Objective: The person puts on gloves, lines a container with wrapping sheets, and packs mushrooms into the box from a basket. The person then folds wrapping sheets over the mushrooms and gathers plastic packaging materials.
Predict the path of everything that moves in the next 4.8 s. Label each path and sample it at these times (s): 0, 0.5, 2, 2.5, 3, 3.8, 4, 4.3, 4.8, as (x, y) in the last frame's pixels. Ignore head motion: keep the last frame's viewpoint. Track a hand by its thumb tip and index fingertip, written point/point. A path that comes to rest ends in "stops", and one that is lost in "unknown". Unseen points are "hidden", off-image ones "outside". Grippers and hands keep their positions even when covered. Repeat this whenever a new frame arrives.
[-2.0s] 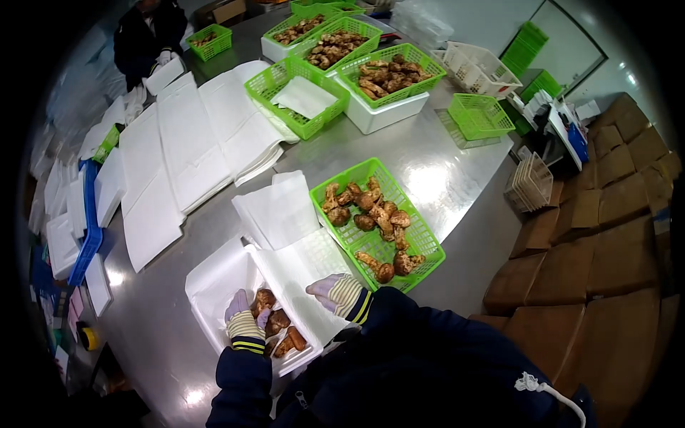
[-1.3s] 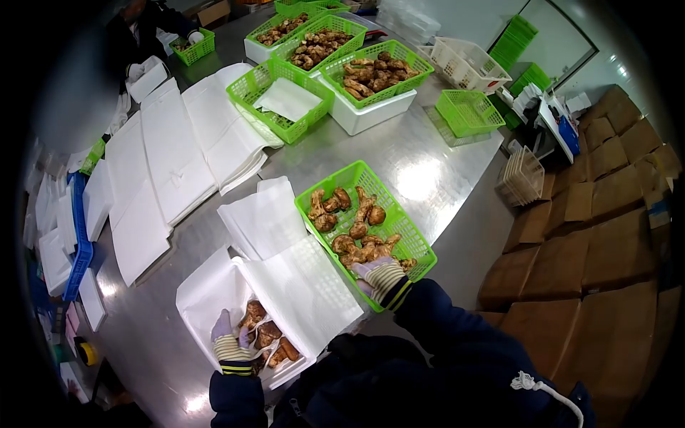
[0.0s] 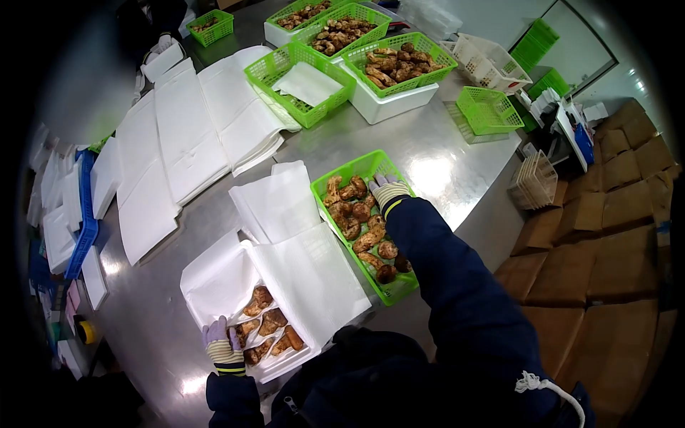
long-stemmed brown mushroom: hidden (389, 192) (239, 305) stops
pleated white liner paper: (223, 281) (223, 281) (218, 276) (216, 276) (216, 269) (221, 273) (218, 279) (220, 283) (225, 285)
left hand: (231, 330)/(223, 318) (231, 331)/(222, 319) (223, 315)/(221, 304) (199, 297)/(182, 289) (202, 305)/(192, 292) (212, 312)/(200, 300) (229, 315)/(220, 305) (233, 316)/(222, 305) (238, 319)/(224, 303)
right hand: (382, 198)/(374, 183) (382, 192)/(389, 190) (248, 298)/(241, 291) (236, 269)/(234, 242) (252, 278)/(247, 245) (255, 282)/(261, 269) (252, 282)/(253, 265) (235, 316)/(234, 292) (371, 213)/(368, 201)

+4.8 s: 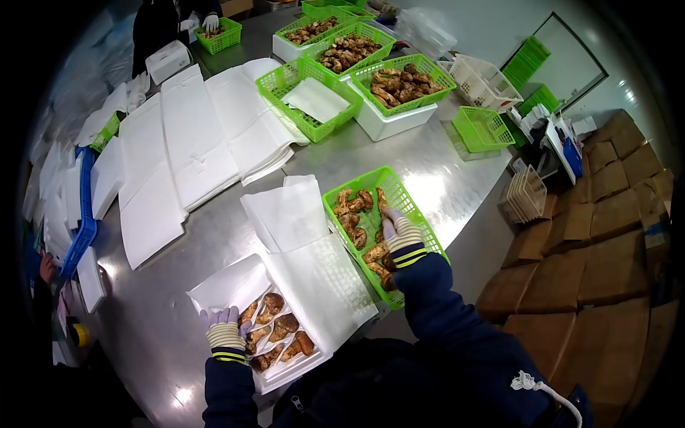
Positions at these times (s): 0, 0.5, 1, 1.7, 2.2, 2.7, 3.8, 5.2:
thick brown-capped mushroom: (355, 232) (352, 225) (258, 284) (247, 287) (254, 282) stops
pleated white liner paper: (236, 291) (234, 289) (227, 290) (220, 293) (221, 293) (229, 290) (228, 291) (228, 306)
left hand: (247, 325)/(234, 309) (246, 321)/(234, 310) (252, 326)/(234, 309) (250, 327)/(231, 309) (235, 321)/(233, 318) (230, 315)/(227, 310) (231, 314)/(228, 311) (221, 309)/(212, 306)
right hand: (380, 224)/(378, 212) (355, 234)/(358, 216) (272, 296)/(257, 272) (259, 282)/(257, 274) (273, 294)/(267, 286) (374, 282)/(374, 275) (376, 222)/(376, 196) (243, 282)/(244, 272)

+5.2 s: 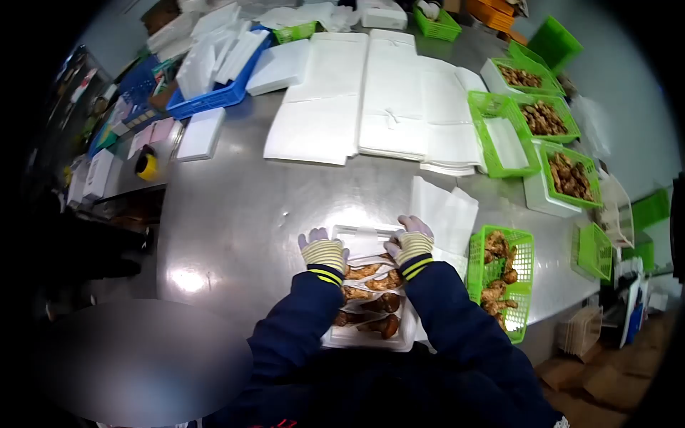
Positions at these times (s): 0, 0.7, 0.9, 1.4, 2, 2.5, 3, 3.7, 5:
pleated white liner paper: (364, 255) (363, 290) (365, 292) (389, 254) (389, 253) (375, 265) (381, 293) stops
thin white wrapping sheet: (444, 212) (444, 212) (444, 212) (444, 212) (451, 210) (524, 184) (424, 298) (380, 338) (371, 245)
left hand: (345, 251)/(335, 243) (364, 265)/(355, 257) (363, 270)/(355, 255) (353, 258)/(352, 249) (351, 260)/(352, 248) (353, 258)/(350, 246) (404, 319)/(406, 295) (375, 347)/(371, 308) (359, 266)/(361, 249)
right hand: (389, 245)/(394, 237) (399, 241)/(406, 219) (395, 246)/(402, 230) (454, 267)/(460, 252) (425, 218)/(430, 215) (568, 182)/(568, 168) (431, 315)/(420, 296) (383, 338)/(371, 327) (375, 262)/(379, 241)

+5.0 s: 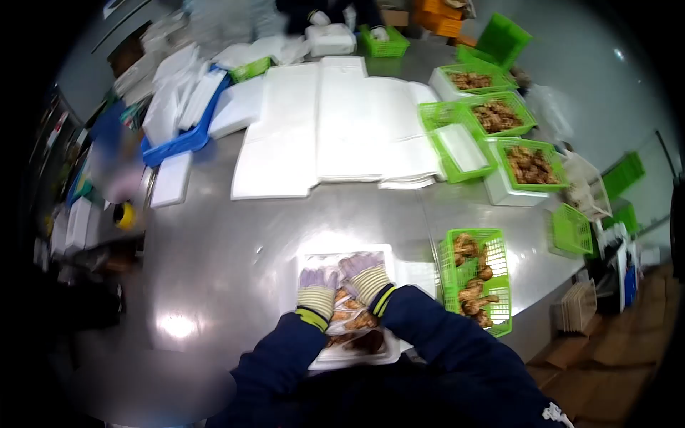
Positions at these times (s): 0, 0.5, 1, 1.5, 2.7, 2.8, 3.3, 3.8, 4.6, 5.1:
left hand: (333, 289)/(332, 273) (344, 285)/(342, 270) (340, 286)/(340, 275) (335, 383)/(333, 373) outside outside outside unknown
right hand: (347, 283)/(347, 262) (348, 284)/(347, 264) (350, 283)/(348, 265) (342, 284)/(332, 266) outside outside outside outside unknown

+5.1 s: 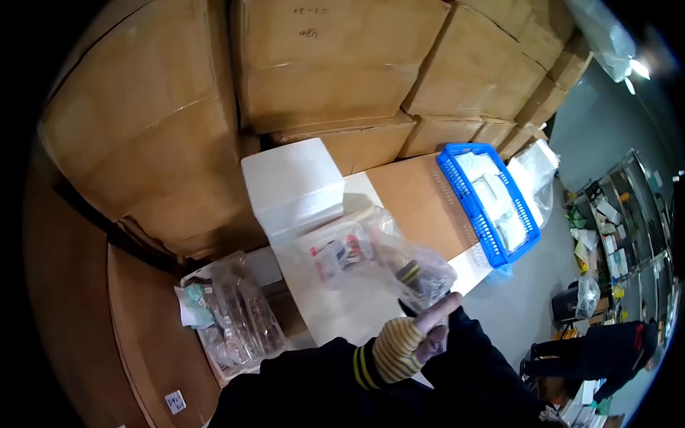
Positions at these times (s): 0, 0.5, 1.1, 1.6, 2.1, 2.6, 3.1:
clear plastic bag: (380, 260) (341, 273) (342, 264) (419, 304) (431, 306) (431, 306) hidden
red, white and blue tissue pack: (345, 248) (339, 242) (471, 300) outside outside outside outside
left hand: (448, 335)/(458, 299) (328, 298)/(336, 274) (331, 273)/(328, 267) (491, 360)/(502, 345) outside outside outside
right hand: (389, 326)/(384, 301) (342, 298)/(342, 284) (508, 328)/(517, 306) outside outside outside outside

